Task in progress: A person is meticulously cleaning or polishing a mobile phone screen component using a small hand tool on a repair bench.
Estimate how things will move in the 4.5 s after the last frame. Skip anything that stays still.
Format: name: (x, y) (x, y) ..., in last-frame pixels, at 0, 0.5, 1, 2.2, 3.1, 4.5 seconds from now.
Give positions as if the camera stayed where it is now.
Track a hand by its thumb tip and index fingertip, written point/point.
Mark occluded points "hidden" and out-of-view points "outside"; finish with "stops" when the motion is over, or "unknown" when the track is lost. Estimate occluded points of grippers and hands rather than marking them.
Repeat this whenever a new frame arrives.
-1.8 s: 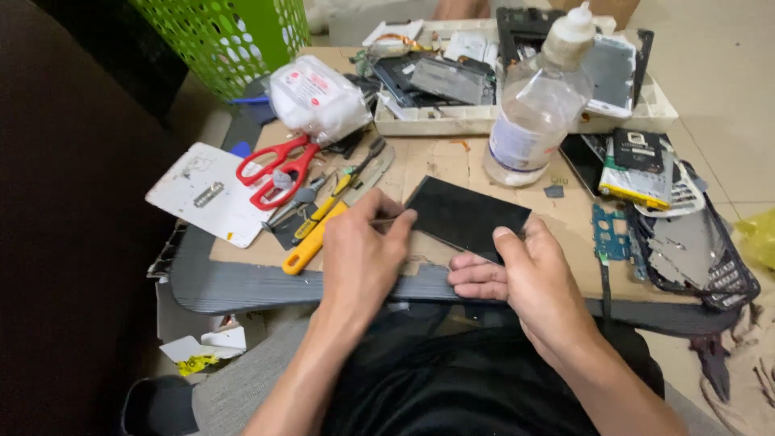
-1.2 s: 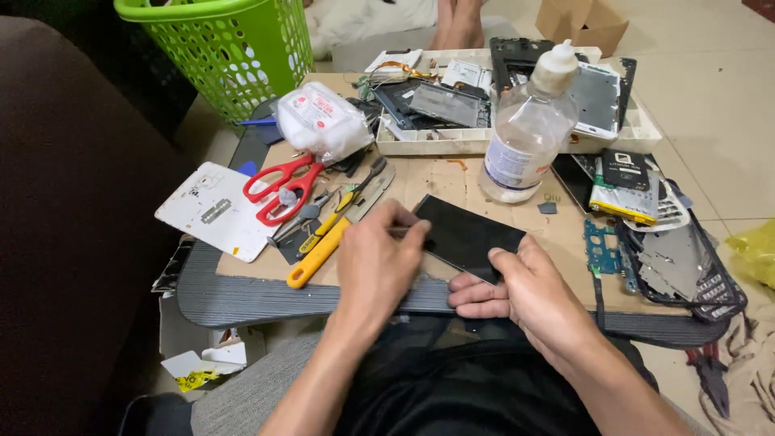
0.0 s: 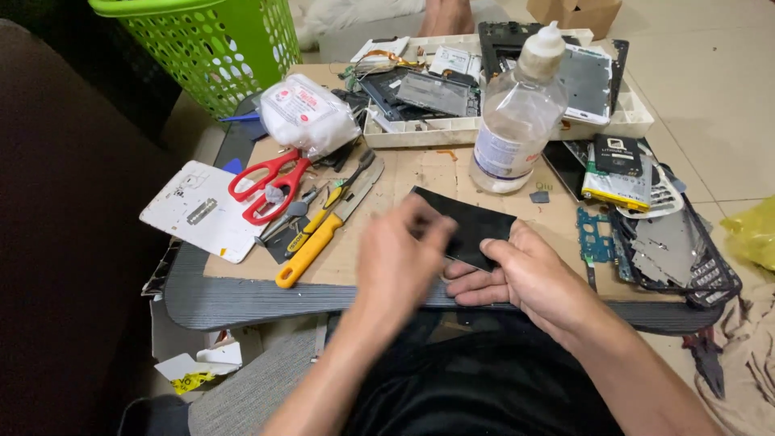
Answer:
thin metal scraper tool: (423, 226) (403, 203) (402, 197) (430, 210) (448, 210) (465, 240)
left hand: (449, 226)/(440, 226) (427, 202)/(419, 200) (423, 197)/(415, 197) (456, 209)/(446, 208) (477, 209)/(469, 210) (491, 241)/(481, 237)
right hand: (487, 245)/(476, 243) (486, 249)/(477, 247) (487, 247)/(478, 245) (485, 247)/(479, 244) (489, 247)/(481, 243) (542, 187)/(458, 226)

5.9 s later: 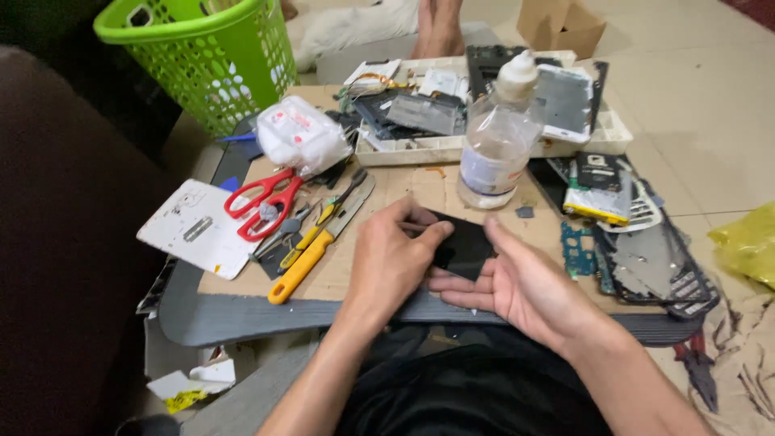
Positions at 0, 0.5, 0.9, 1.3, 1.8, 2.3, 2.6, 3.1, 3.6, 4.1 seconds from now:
thin metal scraper tool: (415, 228) (399, 226) (421, 243) (407, 234) (376, 230) (374, 215) (373, 208) (383, 220) (396, 229) (409, 235)
left hand: (442, 230)/(433, 230) (428, 228)/(420, 227) (454, 248)/(441, 244) (439, 217)/(430, 228) (394, 205)/(400, 203) (394, 201)/(432, 203) (387, 201)/(397, 183) (399, 208)/(401, 214) (419, 232)/(413, 219) (437, 239)/(431, 227)
right hand: (494, 222)/(455, 242) (478, 244)/(497, 282) (473, 264)/(459, 238) (477, 253)/(464, 240) (502, 233)/(483, 223) (412, 219)/(403, 209) (433, 212)/(427, 193) (439, 229)/(437, 222) (461, 232)/(457, 221) (457, 235)/(462, 218)

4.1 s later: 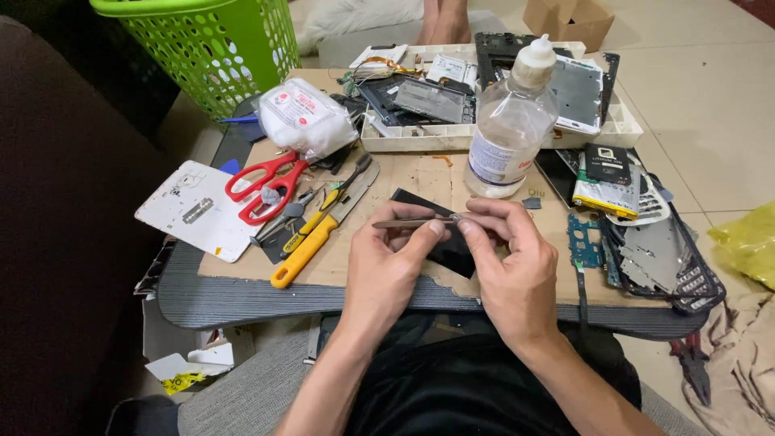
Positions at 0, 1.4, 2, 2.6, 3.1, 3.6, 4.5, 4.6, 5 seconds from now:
thin metal scraper tool: (412, 223) (431, 253) (428, 259) (391, 252) (403, 262) (423, 269) (440, 271) (421, 260) (430, 266)
left hand: (440, 228)/(434, 215) (446, 262)/(454, 254) (441, 266)/(446, 259) (403, 257)/(405, 249) (408, 261)/(409, 252) (437, 277)/(440, 270) (456, 282)/(459, 273) (437, 269)/(441, 258) (445, 276)/(448, 268)
right hand: (461, 223)/(466, 206) (462, 280)/(483, 216) (460, 280)/(482, 220) (460, 279)/(483, 220) (459, 277)/(482, 219) (460, 278)/(483, 218) (518, 259)/(500, 210) stops

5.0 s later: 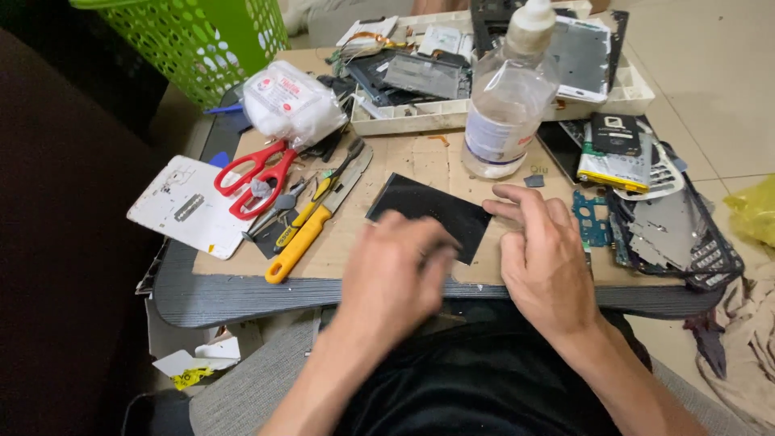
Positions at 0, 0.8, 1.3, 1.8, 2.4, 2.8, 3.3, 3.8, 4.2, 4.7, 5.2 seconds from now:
thin metal scraper tool: (427, 251) (417, 210) (433, 219) (453, 225) (440, 210) (407, 202) (410, 198) (408, 206) (381, 219) (407, 239) (388, 238)
left hand: (444, 261)/(447, 252) (432, 214)/(431, 209) (447, 225)/(449, 216) (465, 233)/(465, 224) (450, 216)/(448, 206) (419, 208)/(419, 200) (420, 200)/(415, 194) (419, 211)/(418, 203) (393, 227)/(397, 214) (419, 247)/(422, 240) (403, 241)/(400, 235)

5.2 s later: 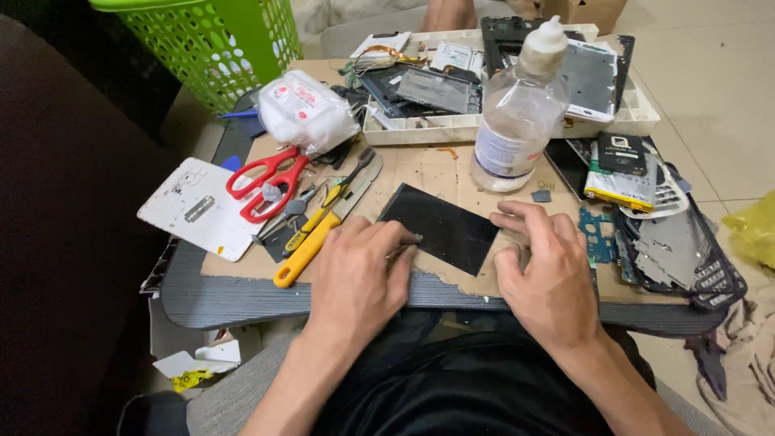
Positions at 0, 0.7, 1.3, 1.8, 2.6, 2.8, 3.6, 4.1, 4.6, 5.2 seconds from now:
thin metal scraper tool: (396, 248) (377, 245) (386, 237) (398, 240) (385, 221) (401, 224) (412, 215) (397, 208) stops
left hand: (410, 252)/(408, 246) (395, 242)/(393, 237) (396, 242)/(399, 229) (407, 250)/(414, 240) (400, 219)/(398, 214) (409, 226)/(414, 221) (416, 220)/(417, 216) (416, 208)/(409, 203) stops
right hand: (515, 252)/(505, 206) (515, 252)/(505, 205) (517, 251)/(506, 205) (517, 251)/(505, 207) (516, 253)/(506, 207) (515, 254)/(504, 206) (511, 254)/(502, 206) (510, 251)/(504, 204) (508, 249)/(503, 205) (501, 246)/(504, 205)

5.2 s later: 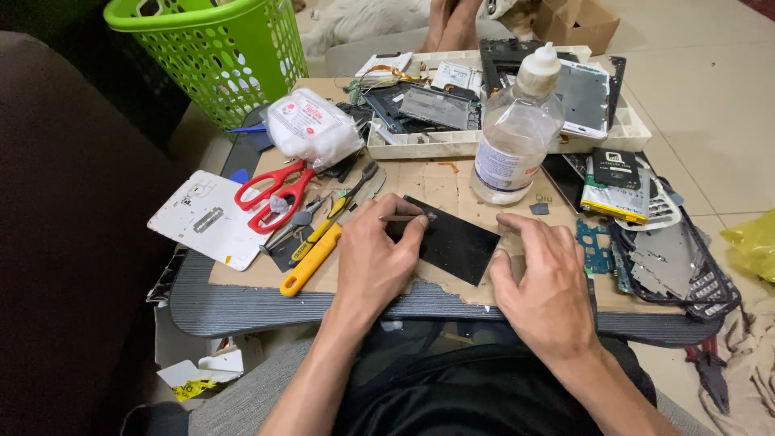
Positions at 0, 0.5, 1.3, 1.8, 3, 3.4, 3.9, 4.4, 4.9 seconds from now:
thin metal scraper tool: (403, 218) (407, 219) (412, 224) (416, 226) (408, 230) (422, 232) (435, 228) (438, 228) (437, 218)
left hand: (419, 222)/(416, 217) (422, 223)/(421, 216) (437, 235)/(432, 228) (444, 237)/(433, 230) (419, 234)/(420, 228) (433, 237)/(432, 230) (445, 233)/(442, 228) (450, 231)/(449, 223) (445, 221)/(441, 217)
right hand: (502, 256)/(504, 217) (474, 252)/(476, 221) (451, 246)/(449, 228) (449, 245)/(449, 233) (485, 231)/(480, 199) (501, 223)/(491, 195) (509, 218)/(503, 197) (512, 213)/(506, 195) (513, 212)/(506, 193)

